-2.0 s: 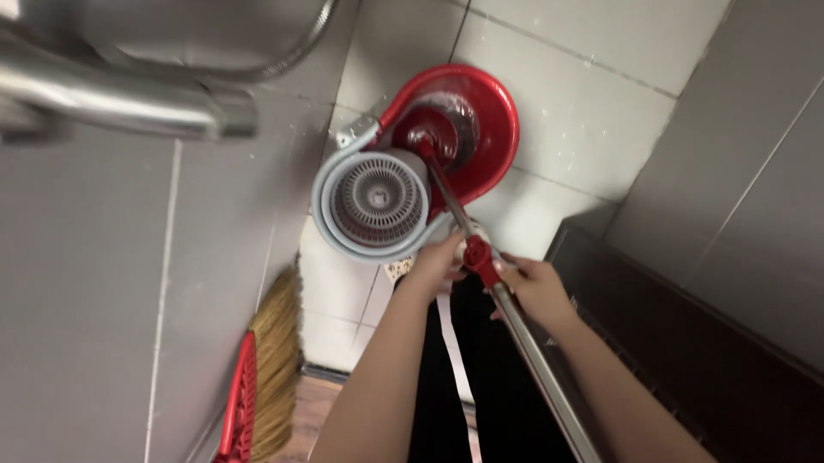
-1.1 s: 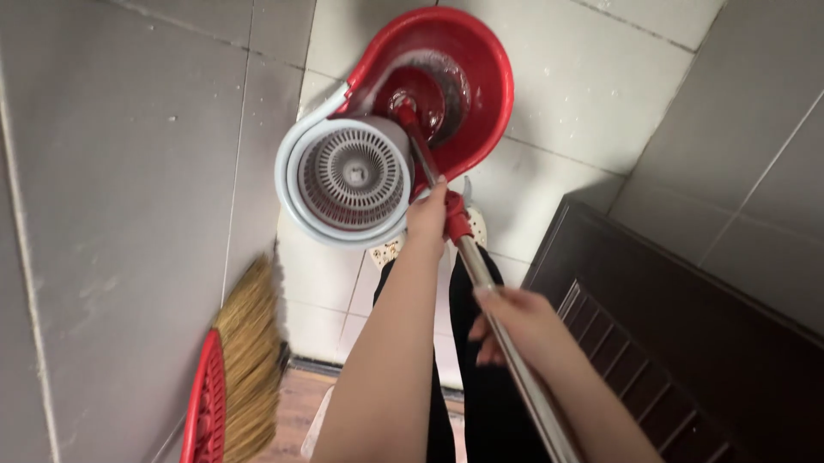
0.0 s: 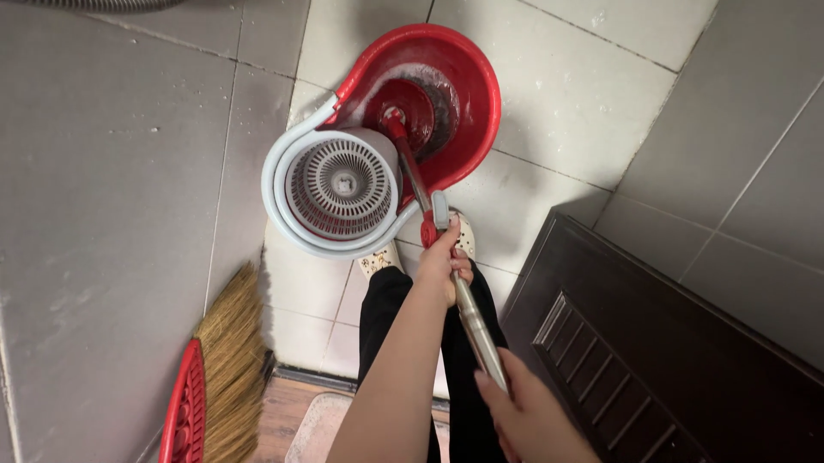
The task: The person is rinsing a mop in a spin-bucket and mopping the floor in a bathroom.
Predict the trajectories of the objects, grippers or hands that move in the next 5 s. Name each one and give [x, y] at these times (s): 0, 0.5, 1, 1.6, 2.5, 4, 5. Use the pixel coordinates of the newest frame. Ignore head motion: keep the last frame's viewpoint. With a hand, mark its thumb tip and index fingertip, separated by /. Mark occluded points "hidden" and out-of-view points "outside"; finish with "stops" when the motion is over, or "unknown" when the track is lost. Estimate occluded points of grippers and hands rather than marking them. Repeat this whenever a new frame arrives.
red spin mop with metal pole: [434, 234] [435, 233] [432, 239] [427, 237] [412, 223] [445, 255] [445, 277]
left hand: [453, 217]/[457, 238] [453, 212]/[461, 233] [450, 222]/[456, 240] [452, 223]/[454, 245] [423, 206]/[435, 224] [427, 226]/[452, 234] [419, 241]/[453, 254]
right hand: [484, 382]/[479, 364] [513, 381]/[478, 374] [496, 414]/[501, 369] [480, 382]/[485, 350] [503, 372]/[480, 361] [497, 367]/[488, 340] [482, 370]/[464, 361]

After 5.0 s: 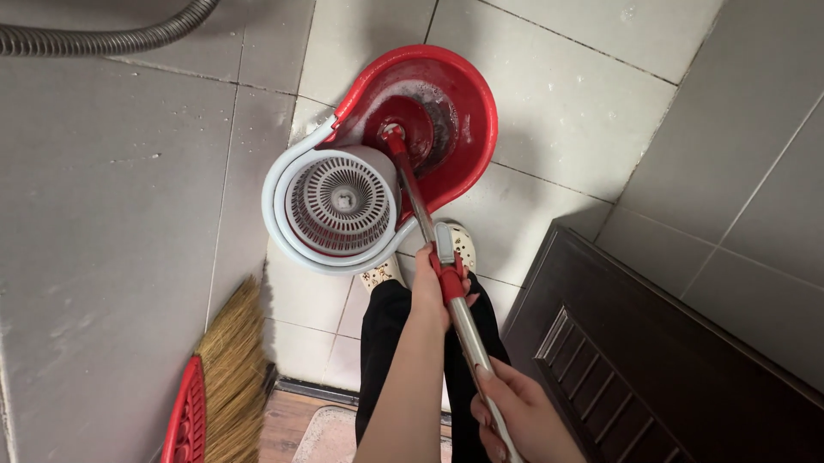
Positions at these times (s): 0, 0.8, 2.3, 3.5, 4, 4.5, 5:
red spin mop with metal pole: [449, 279] [443, 277] [444, 278] [438, 235] [476, 197] [489, 246] [450, 240]
left hand: [424, 243]/[457, 257] [430, 245]/[452, 250] [435, 248]/[449, 254] [555, 350]/[559, 342] [535, 167]/[576, 187] [511, 278]/[529, 283] [354, 293]/[340, 292]
right hand: [483, 373]/[465, 364] [479, 369]/[458, 359] [485, 354]/[454, 345] [454, 334]/[484, 335] [677, 428]/outside outside [565, 252]/[585, 252]

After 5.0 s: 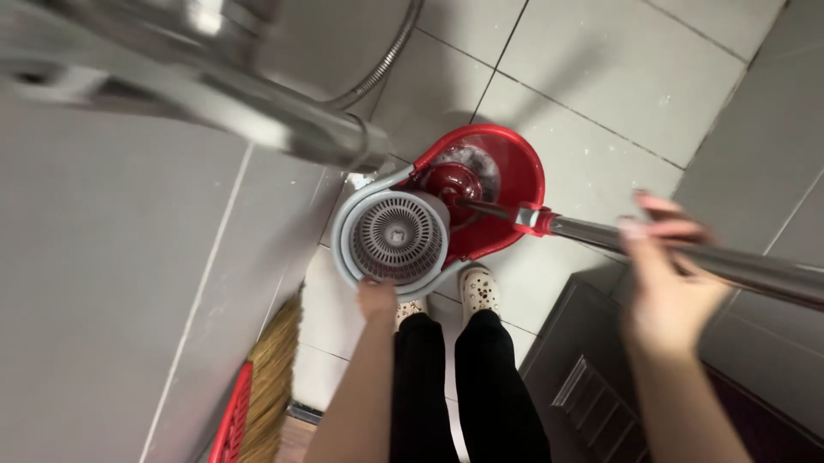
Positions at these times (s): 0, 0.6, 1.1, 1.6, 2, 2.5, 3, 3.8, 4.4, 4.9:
red spin mop with metal pole: [537, 221] [594, 172] [659, 154] [721, 138] [701, 176] [714, 201] [723, 195] [711, 221] [693, 179] [663, 111]
red bucket with grey spinner basket: [435, 208] [401, 164] [433, 163] [392, 203] [360, 223] [392, 224] [398, 231] [405, 169] [437, 185] [437, 185]
chrome faucet lever: [116, 62] hidden hidden hidden hidden hidden hidden hidden hidden outside
left hand: [388, 280]/[373, 279] [297, 239]/[298, 248] [358, 242]/[349, 257] [389, 226]/[376, 220] [421, 220]/[394, 211] [473, 191]/[450, 191] [478, 193]/[453, 192] [357, 269]/[356, 271] [354, 263]/[319, 276] outside
right hand: [632, 235]/[650, 234] [701, 125]/[663, 165] unknown

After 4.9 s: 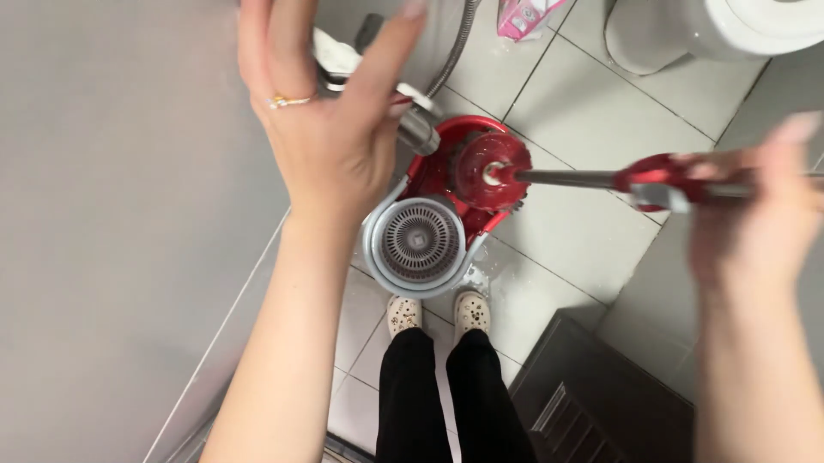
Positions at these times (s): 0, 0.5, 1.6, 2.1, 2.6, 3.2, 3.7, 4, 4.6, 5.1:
red spin mop with metal pole: [631, 181] [557, 182] [656, 357] [680, 341] [675, 317] [678, 319] [671, 311] [677, 315] stops
chrome faucet lever: [341, 58] hidden [431, 120] stops
left hand: [428, 75]/[420, 6] outside [387, 163]/[425, 189] [399, 162]/[415, 164] [397, 170]/[419, 165] [411, 163]/[428, 162] [418, 165]/[435, 164] [425, 171]/[435, 174] [397, 159]/[419, 158] [396, 163]/[407, 159]
right hand: [813, 130]/[736, 183] [650, 149]/[633, 175] [733, 372]/[706, 419] [726, 313]/[703, 348] [706, 278]/[689, 307] [709, 279]/[691, 309] [719, 275]/[700, 306] [729, 283]/[707, 317] [723, 288]/[705, 322] [728, 289]/[711, 323]

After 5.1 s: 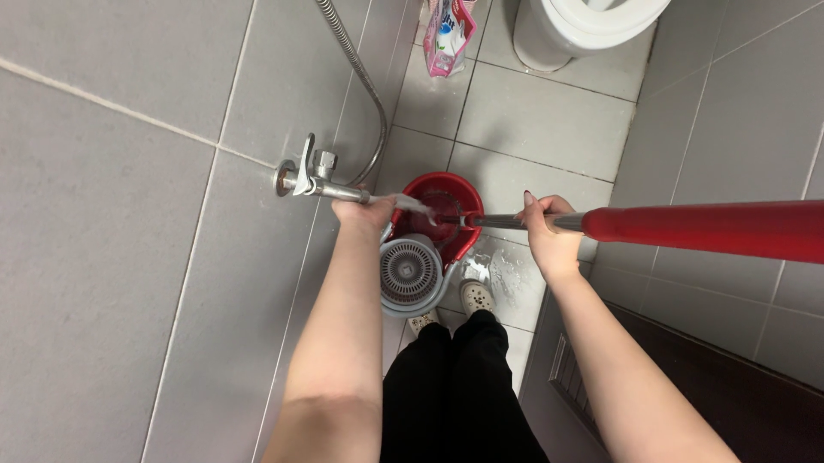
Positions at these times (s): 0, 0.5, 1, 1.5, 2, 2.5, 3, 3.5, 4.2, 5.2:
red spin mop with metal pole: [509, 221] [501, 214] [501, 208] [495, 205] [499, 202] [488, 200] [479, 202] [491, 198] [507, 207] [502, 198]
chrome faucet lever: [305, 166] [305, 166] [305, 166] [305, 166] [305, 166] [305, 166] [298, 137] [299, 118] [302, 107] [282, 117]
left hand: [351, 192]/[362, 189] [368, 195]/[383, 186] [372, 193]/[384, 181] [377, 195]/[391, 182] [373, 200]/[384, 189] [349, 201]/[349, 205] [344, 173]/[313, 133] [309, 147]/[307, 118] [298, 134]/[304, 106] [337, 237]/[317, 215]
right hand: [526, 196]/[527, 218] [512, 185]/[516, 205] [507, 180]/[513, 199] [499, 175]/[504, 195] [507, 168]/[513, 188] [487, 168]/[497, 186] [486, 189]/[497, 201] [503, 179]/[511, 190] [519, 189]/[523, 202] [529, 189]/[537, 185]

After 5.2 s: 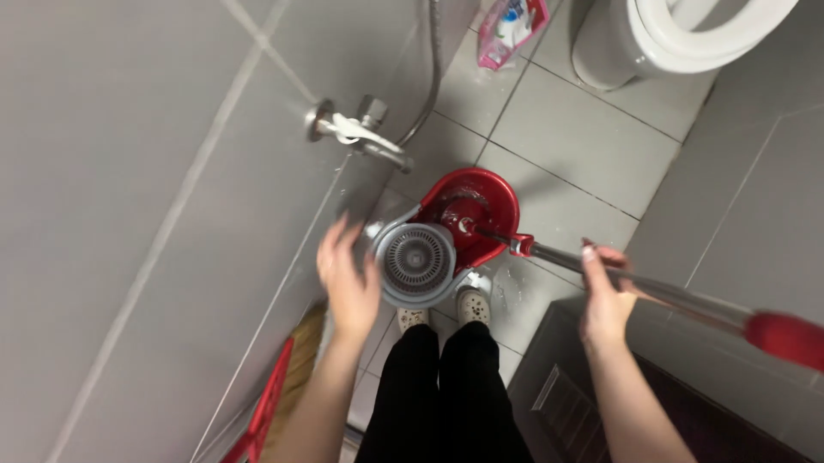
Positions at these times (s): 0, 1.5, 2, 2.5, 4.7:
red spin mop with metal pole: [554, 256] [599, 214] [645, 250] [682, 280] hidden
red bucket with grey spinner basket: [442, 234] [465, 214] [423, 239] [447, 236] [534, 167]
left hand: [372, 254]/[359, 227] [413, 262]/[411, 267] [433, 248]/[423, 255] [477, 239]/[464, 247] [488, 252]/[466, 239]
right hand: [587, 256]/[595, 253] [697, 207]/[671, 227] unknown

